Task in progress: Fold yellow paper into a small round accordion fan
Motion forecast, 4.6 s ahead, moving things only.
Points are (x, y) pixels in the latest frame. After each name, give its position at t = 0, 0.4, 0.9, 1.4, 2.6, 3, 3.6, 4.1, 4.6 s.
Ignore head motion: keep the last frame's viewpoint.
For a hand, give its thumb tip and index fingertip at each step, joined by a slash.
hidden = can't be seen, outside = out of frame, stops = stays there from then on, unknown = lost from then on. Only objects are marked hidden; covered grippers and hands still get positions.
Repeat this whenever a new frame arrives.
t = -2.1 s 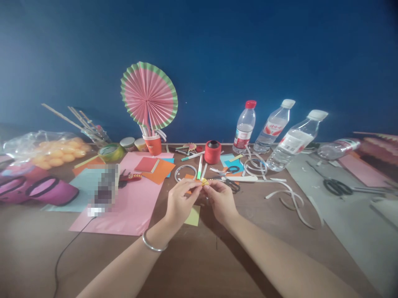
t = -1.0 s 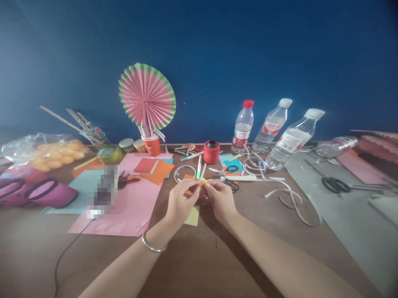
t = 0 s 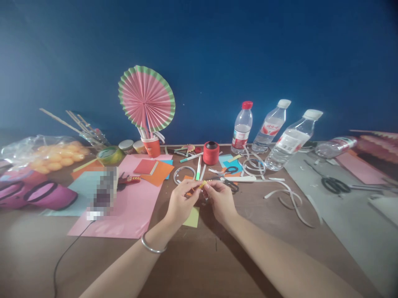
yellow pleated paper piece: (203, 185) (202, 187) (201, 188) (198, 189) (198, 204) stops
thin white tape roll: (185, 175) (185, 175) (185, 175) (185, 175) (193, 180) (193, 182) (192, 182) (191, 184) (178, 172)
left hand: (198, 190)/(204, 184) (196, 190)/(203, 188) (193, 190)/(197, 185) (194, 190)/(195, 188) (198, 191)/(200, 190) (196, 190)/(198, 187) (196, 192)/(201, 195) (194, 194)/(201, 196) (183, 183)/(188, 183)
right hand: (206, 185)/(205, 186) (205, 187)/(206, 182) (197, 199)/(199, 177) (203, 190)/(201, 192) (205, 186)/(204, 183) (205, 188)/(205, 185) (203, 191)/(200, 184) (201, 192)/(197, 195) (213, 181)/(210, 182)

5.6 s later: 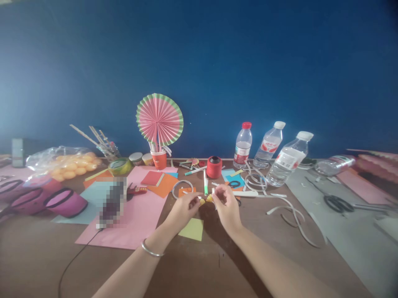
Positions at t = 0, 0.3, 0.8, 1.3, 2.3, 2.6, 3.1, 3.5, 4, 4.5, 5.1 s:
right hand: (216, 195)/(216, 190) (207, 201)/(211, 192) (204, 203)/(208, 196) (203, 207)/(210, 191) (203, 204)/(207, 202) stops

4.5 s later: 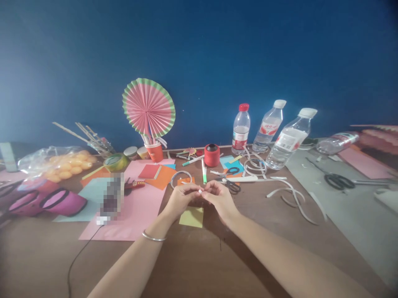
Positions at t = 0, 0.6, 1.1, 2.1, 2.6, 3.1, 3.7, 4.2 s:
left hand: (201, 193)/(203, 190) (202, 194)/(205, 192) (199, 190)/(201, 188) (194, 185)/(196, 184) (196, 187)/(198, 186) (199, 190)/(199, 187) (200, 191)/(201, 188) (199, 193)/(201, 191)

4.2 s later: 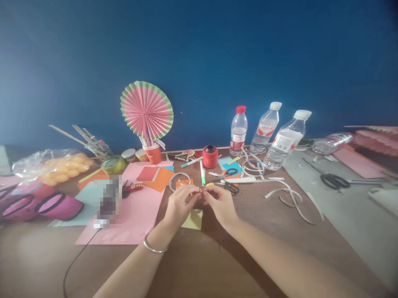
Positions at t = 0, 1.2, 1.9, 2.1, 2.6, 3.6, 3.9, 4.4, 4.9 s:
yellow pleated paper piece: (200, 192) hidden hidden hidden hidden hidden (198, 192) (180, 180) (185, 183)
short white tape strip: hidden hidden hidden hidden hidden hidden (200, 190) (203, 206) (207, 224)
left hand: (198, 195)/(199, 193) (196, 196)/(201, 195) (196, 195)/(201, 195) (196, 195)/(201, 195) (196, 195)/(201, 195) (197, 195)/(200, 194) (195, 190)/(195, 187) (178, 180)/(176, 180) (182, 182)/(180, 182)
right hand: (203, 193)/(201, 194) (202, 193)/(202, 195) (202, 193)/(202, 196) (201, 193)/(201, 196) (201, 193)/(202, 196) (202, 192)/(203, 196) (203, 195)/(205, 197) (198, 203)/(199, 211) (213, 190)/(210, 189)

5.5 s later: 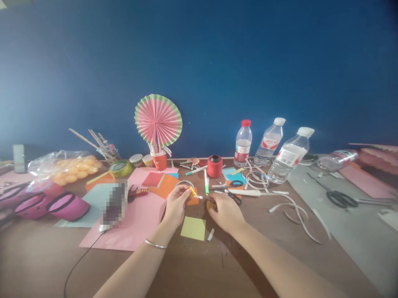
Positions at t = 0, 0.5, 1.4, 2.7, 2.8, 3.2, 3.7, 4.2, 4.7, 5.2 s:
yellow pleated paper piece: (193, 191) (193, 191) (202, 200) (204, 204) stops
left hand: (190, 190)/(187, 189) (191, 191)/(188, 190) (199, 198)/(198, 195) (203, 201)/(202, 200) stops
right hand: (213, 206)/(209, 199) (211, 203)/(209, 206) (215, 197)/(210, 193) (207, 202)/(207, 200) stops

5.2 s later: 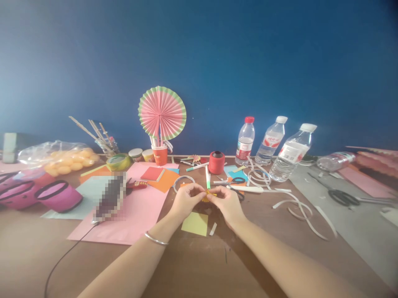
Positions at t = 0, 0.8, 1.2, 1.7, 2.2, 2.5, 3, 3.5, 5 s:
yellow pleated paper piece: (205, 198) (198, 189) (203, 192) (204, 191) (205, 189) (204, 189) (201, 182) stops
yellow pleated paper piece: (210, 197) (204, 189) (209, 193) (210, 191) (211, 189) (210, 189) (210, 183) (212, 185) (214, 185)
left hand: (204, 193)/(204, 192) (203, 192)/(201, 186) (203, 195)/(208, 189) (202, 194)/(208, 184) (204, 193)/(203, 185) (202, 190)/(202, 186) (198, 184)/(195, 182) (201, 187)/(197, 186) (205, 190)/(203, 187)
right hand: (208, 195)/(208, 194) (210, 194)/(203, 188) (211, 193)/(210, 193) (212, 195)/(209, 195) (210, 194)/(213, 193) (214, 189)/(213, 185) (213, 190)/(214, 186) (212, 190)/(212, 186) (210, 192)/(207, 187)

